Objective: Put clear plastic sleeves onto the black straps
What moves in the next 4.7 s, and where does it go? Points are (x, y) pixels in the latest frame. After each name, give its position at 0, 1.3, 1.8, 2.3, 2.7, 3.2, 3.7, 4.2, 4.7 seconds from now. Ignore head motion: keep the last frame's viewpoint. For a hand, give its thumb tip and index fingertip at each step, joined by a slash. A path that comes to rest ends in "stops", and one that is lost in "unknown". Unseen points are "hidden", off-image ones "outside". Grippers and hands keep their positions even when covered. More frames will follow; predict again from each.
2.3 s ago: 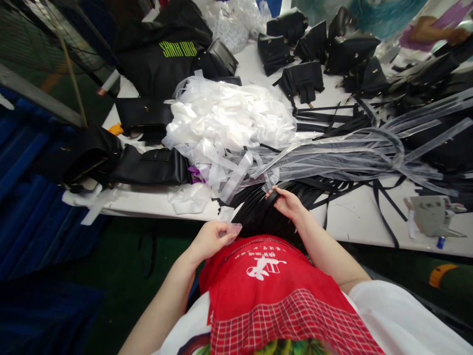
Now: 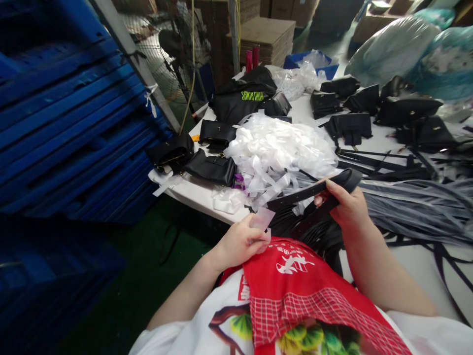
black strap: (307, 192) (308, 208) (319, 213) (320, 211) (320, 214) (284, 205) (290, 196) (294, 205) (300, 201)
black strap: (325, 205) (323, 217) (327, 209) (327, 208) (325, 210) (288, 207) (299, 198) (296, 203) (303, 199)
clear plastic sleeve: (262, 219) (274, 230) (271, 222) (275, 228) (279, 226) (277, 218) (265, 242) (263, 239) (243, 241)
clear plastic sleeve: (264, 239) (274, 242) (267, 234) (275, 236) (280, 236) (279, 222) (266, 244) (265, 239) (241, 244)
left hand: (266, 243)/(270, 244) (276, 249)/(280, 249) (277, 231)/(276, 235) (280, 242)/(276, 244) (285, 240)/(280, 243) (279, 220)/(286, 217) (286, 220)/(283, 232) (286, 211)/(286, 227) (275, 219)/(269, 233)
right hand: (327, 182)/(319, 185) (316, 200)/(310, 203) (362, 182)/(327, 200) (377, 181)/(336, 197) (358, 183)/(324, 201) (291, 197)/(277, 211) (283, 202)/(282, 217) (310, 172)/(306, 178) (332, 161)/(332, 162)

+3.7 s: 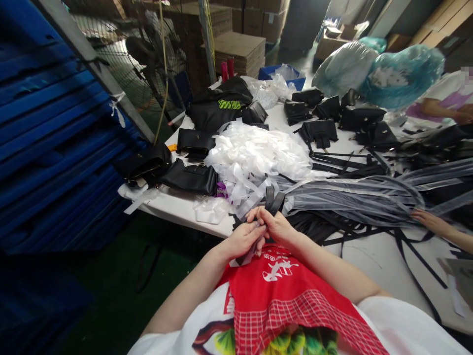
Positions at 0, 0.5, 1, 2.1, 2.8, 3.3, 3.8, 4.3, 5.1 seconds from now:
black strap: (269, 202) (272, 210) (277, 206) (276, 204) (283, 211) (288, 207) (309, 187) (298, 146) (285, 152)
black strap: (277, 203) (274, 209) (281, 204) (279, 202) (285, 209) (290, 205) (312, 185) (301, 142) (289, 147)
clear plastic sleeve: (248, 251) (246, 248) (225, 253) (247, 231) (248, 241) (253, 237) (264, 226) (258, 220) (246, 227)
clear plastic sleeve: (249, 253) (248, 249) (223, 257) (249, 231) (250, 242) (255, 238) (267, 227) (261, 220) (249, 227)
left hand: (266, 226)/(265, 238) (265, 218)/(267, 233) (256, 227)/(252, 241) (258, 225)/(254, 239) (257, 221)/(262, 231) (260, 225)/(266, 240) (276, 207)/(277, 220) (290, 134)/(300, 159) (280, 147)/(282, 172)
right hand: (262, 209)/(263, 223) (284, 177)/(281, 183) (302, 166)/(303, 167) (296, 163)/(298, 167) (291, 175)/(293, 179) (297, 172)/(298, 177) (326, 147)/(327, 152) (322, 54)/(308, 82) (309, 73)/(294, 91)

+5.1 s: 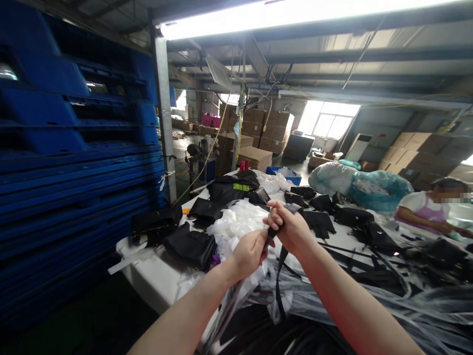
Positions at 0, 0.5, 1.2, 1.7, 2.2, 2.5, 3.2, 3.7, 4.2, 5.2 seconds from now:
black strap: (271, 234) (276, 229) (282, 242) (287, 249) (280, 252) (248, 291) (249, 296) (249, 295) (243, 299) (256, 299)
black strap: (273, 231) (279, 224) (287, 234) (296, 237) (295, 233) (288, 238) (278, 249) (270, 254) (269, 245) (290, 252)
clear plastic sleeve: (236, 296) (237, 299) (244, 309) (251, 308) (242, 315) (235, 318) (243, 309) (245, 308) (242, 309) (253, 307)
clear plastic sleeve: (239, 297) (240, 300) (246, 311) (253, 310) (244, 316) (238, 320) (245, 311) (247, 310) (244, 311) (255, 309)
left hand: (268, 230)/(271, 249) (269, 228)/(276, 243) (275, 239)/(280, 255) (275, 255)/(280, 269) (280, 244)/(283, 259) (277, 248)/(277, 265) (275, 248)/(278, 248) (271, 244)/(273, 254) (261, 240)/(263, 249) (282, 251)/(281, 259)
right hand: (280, 197)/(275, 202) (287, 185)/(279, 192) (297, 191)/(290, 200) (315, 188)/(305, 197) (310, 199)/(292, 204) (302, 208)/(299, 235) (286, 218)/(293, 249) (279, 224)/(286, 242) (272, 244)/(275, 260) (298, 251)/(295, 270)

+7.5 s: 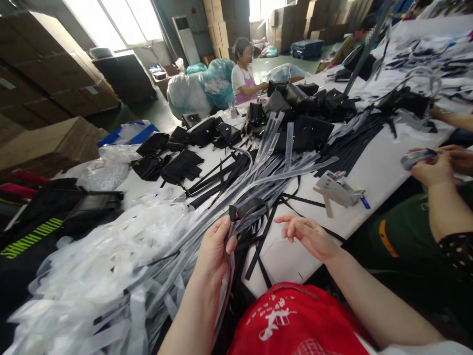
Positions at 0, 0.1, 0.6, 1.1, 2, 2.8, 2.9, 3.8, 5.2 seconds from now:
black strap: (229, 271) (231, 261) (228, 239) (226, 223) (204, 283) (205, 299) (206, 293) (222, 229) outside
black strap: (248, 208) (249, 203) (243, 194) (239, 187) (226, 214) (231, 228) (230, 223) (236, 208) outside
clear plastic sleeve: (228, 281) (230, 270) (228, 246) (226, 230) (203, 293) (203, 311) (204, 304) (221, 233) outside
clear plastic sleeve: (230, 276) (232, 266) (229, 244) (228, 227) (206, 288) (207, 305) (208, 299) (224, 234) outside
right hand: (297, 221)/(292, 238) (302, 219)/(297, 235) (340, 179)/(339, 178) (320, 157)/(325, 162) (255, 217)/(257, 219) (244, 219)/(256, 224) (249, 221)/(260, 227) (331, 167)/(334, 169) outside

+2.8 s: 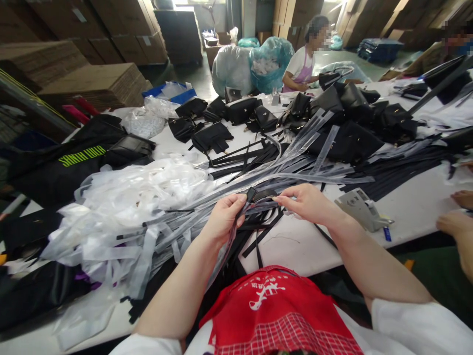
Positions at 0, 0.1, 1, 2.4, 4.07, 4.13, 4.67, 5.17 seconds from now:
black strap: (225, 251) (227, 247) (243, 203) outside outside (58, 342) (135, 224) (173, 221)
black strap: (259, 202) (258, 198) (260, 189) (107, 305) outside outside (41, 353) (61, 326)
clear plastic sleeve: (222, 259) (224, 255) (243, 206) outside outside (58, 342) (135, 224) (173, 221)
clear plastic sleeve: (225, 256) (227, 252) (244, 207) outside outside outside outside (61, 335)
left hand: (250, 196)/(252, 206) (249, 194)/(251, 202) (252, 187)/(250, 196) outside (34, 302)/(77, 284) (15, 292)/(54, 282) unknown
right hand: (275, 198)/(280, 208) (276, 203)/(283, 212) (365, 184)/(368, 187) (107, 295)/(110, 269) (29, 331)/(63, 325) outside/(74, 341) (299, 138)/(306, 147) (264, 160)/(272, 157)

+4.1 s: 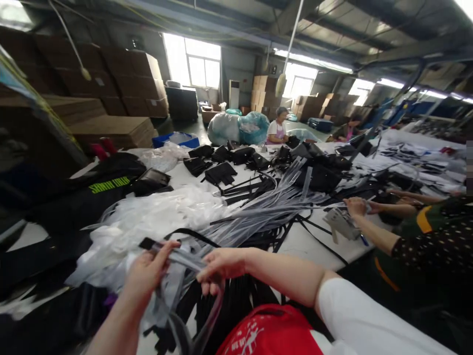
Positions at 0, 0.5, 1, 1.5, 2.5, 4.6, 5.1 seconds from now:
black strap: (203, 271) (207, 220) (256, 202) (256, 202) hidden hidden hidden
black strap: (170, 316) (164, 308) (159, 302) (189, 289) (184, 288) (248, 212) (253, 210)
clear plastic sleeve: (203, 271) (207, 220) (256, 202) (256, 202) hidden hidden hidden
clear plastic sleeve: (174, 323) (167, 316) (161, 309) (192, 327) (174, 350) (248, 212) (253, 210)
right hand: (199, 275)/(202, 281) (304, 166)/(307, 170) (274, 185)/(278, 183) (194, 237)/(186, 249) (187, 188)/(169, 202) (273, 195)/(276, 194) (268, 254)/(268, 254)

